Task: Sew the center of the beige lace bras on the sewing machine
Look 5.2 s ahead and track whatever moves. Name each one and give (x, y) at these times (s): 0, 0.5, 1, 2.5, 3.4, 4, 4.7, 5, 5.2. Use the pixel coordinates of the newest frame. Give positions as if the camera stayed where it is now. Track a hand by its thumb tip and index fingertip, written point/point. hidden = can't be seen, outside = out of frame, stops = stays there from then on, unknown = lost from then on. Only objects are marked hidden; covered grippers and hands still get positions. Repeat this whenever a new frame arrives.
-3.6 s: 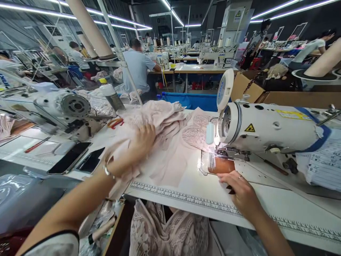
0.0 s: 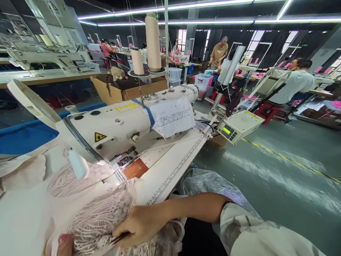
beige lace bra: (101, 224) (102, 190) (144, 194) (139, 194) (139, 197) (139, 198) (139, 196) (140, 195) (140, 193)
thread snips: (120, 238) hidden hidden (133, 173) (131, 181) (132, 181) (131, 180) (131, 179) (132, 175)
right hand: outside/(122, 249) (128, 224)/(128, 222) (149, 190)/(150, 192) (134, 172)/(132, 173) (134, 172)/(123, 170) (134, 173)/(125, 171) (133, 173)/(126, 171) (134, 172)/(126, 171) (135, 171)/(130, 170)

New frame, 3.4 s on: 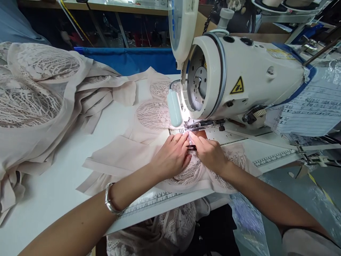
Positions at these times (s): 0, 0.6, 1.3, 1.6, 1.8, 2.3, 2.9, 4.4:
beige lace bra: (196, 168) (196, 168) (196, 167) (197, 167) (198, 165) (196, 162) (194, 164) (193, 147)
thread snips: (192, 148) (192, 147) (191, 146) (190, 145) (193, 142) (193, 142) (205, 159) (200, 144)
left hand: (191, 153)/(190, 140) (190, 152)/(188, 138) (189, 151)/(188, 135) (189, 150)/(188, 135) (190, 151)/(188, 137) (181, 149)/(188, 149) (187, 153)/(188, 153) (190, 153)/(185, 143)
right hand: (198, 142)/(188, 133) (197, 142)/(188, 134) (196, 142)/(188, 135) (197, 141)/(188, 134) (198, 140)/(192, 136) (199, 138)/(189, 138) (201, 152)/(206, 156) (206, 140)/(190, 135)

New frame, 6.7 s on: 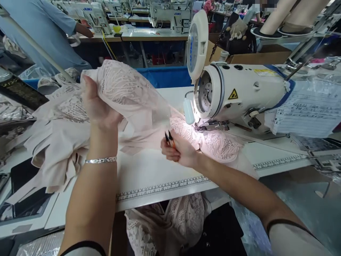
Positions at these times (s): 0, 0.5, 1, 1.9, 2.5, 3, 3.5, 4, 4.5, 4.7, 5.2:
beige lace bra: (128, 96) (126, 99) (164, 194) outside outside outside outside (231, 245) (227, 236) (228, 255) (226, 244)
thread snips: (170, 141) (168, 117) (185, 143) (241, 222) (240, 213) (239, 221) outside (239, 246) (233, 229) (261, 242) (270, 220)
left hand: (89, 72)/(119, 62) (82, 71)/(117, 58) (153, 182)/(160, 169) (189, 225)/(175, 240) (184, 226)/(166, 230) (187, 226)/(166, 230) (213, 224)/(211, 218) (219, 231)/(219, 226) (215, 225)/(215, 228) (199, 215)/(196, 219) (190, 214)/(190, 216)
right hand: (166, 129)/(167, 148) (167, 107)/(168, 114) (186, 159)/(180, 174) (230, 246)/(238, 234) (243, 233)/(241, 220) (245, 243)/(237, 232) outside (230, 233)/(223, 244) (230, 213)/(219, 216) (243, 244)/(245, 249) (245, 209)/(254, 218)

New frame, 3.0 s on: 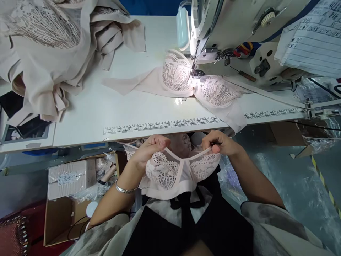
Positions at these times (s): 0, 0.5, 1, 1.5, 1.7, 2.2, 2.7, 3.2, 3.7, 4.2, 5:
beige lace bra: (181, 173) (208, 166) (200, 153) (197, 149) (192, 158) (191, 152) (199, 154) (202, 154) (205, 152) stops
thread snips: (215, 144) (298, 165) (212, 161) (209, 154) (229, 158) (242, 145) (257, 142) (237, 147) (249, 143) (260, 135) (304, 169)
left hand: (168, 141)/(153, 150) (191, 138)/(190, 134) (198, 153)/(198, 150) (195, 149)/(194, 150) (182, 142)/(180, 144) (175, 141)/(174, 141) (189, 151)/(185, 147) (212, 147)/(205, 153) (213, 144)/(203, 151) (224, 140)/(220, 146) (224, 136)/(220, 140)
right hand: (216, 152)/(212, 154) (264, 169)/(258, 180) (207, 155)/(199, 160) (210, 144)/(201, 147) (214, 158)/(216, 164) (223, 139)/(230, 145) (236, 148)/(241, 151) (218, 149)/(226, 142) (228, 141)/(238, 144) (243, 129)/(232, 139) (239, 132)/(228, 132)

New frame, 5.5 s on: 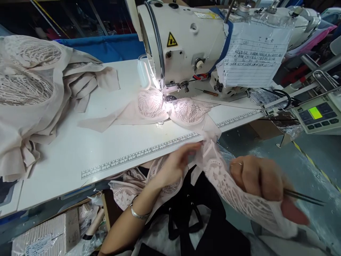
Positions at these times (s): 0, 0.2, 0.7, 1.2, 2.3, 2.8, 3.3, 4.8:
beige lace bra: (168, 110) (168, 110) (168, 110) (166, 110) (170, 113) (174, 114) (170, 117) (162, 117)
beige lace bra: (218, 178) (226, 201) (167, 187) (157, 171) stops
thread snips: (298, 196) (308, 195) (187, 168) (192, 122) (178, 112) (179, 106) (178, 112) (179, 113)
left hand: (195, 160)/(205, 150) (202, 185)/(206, 177) (144, 187)/(143, 195) (160, 125)/(163, 124) (155, 108)/(162, 109) (167, 115)/(165, 114) (159, 112)/(165, 106) (159, 106)/(163, 110)
right hand: (308, 240)/(264, 198) (316, 252)/(249, 200) (185, 168)/(188, 171) (185, 118)/(184, 123) (180, 107)/(168, 106) (179, 107)/(179, 108) (182, 107)/(169, 107) (178, 105)/(168, 111)

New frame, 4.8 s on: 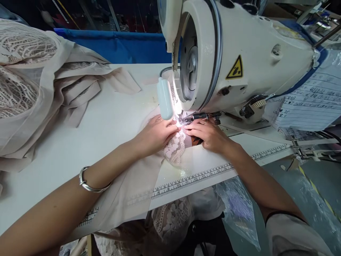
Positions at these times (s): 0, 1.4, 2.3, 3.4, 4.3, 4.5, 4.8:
beige lace bra: (173, 139) (170, 127) (160, 121) (146, 111) (137, 109) stops
thread snips: (198, 141) (200, 144) (202, 143) (201, 137) (211, 167) (211, 169) (212, 175)
left hand: (175, 131)/(177, 133) (175, 134)/(175, 133) (177, 140)/(185, 138) (165, 123)/(173, 122) (14, 113)/(21, 104) outside outside
right hand: (197, 131)/(183, 135) (193, 134)/(185, 137) (196, 132)/(188, 136) (203, 132)/(186, 130) (215, 159)/(195, 162) (214, 161)/(193, 165) (214, 164)/(193, 170)

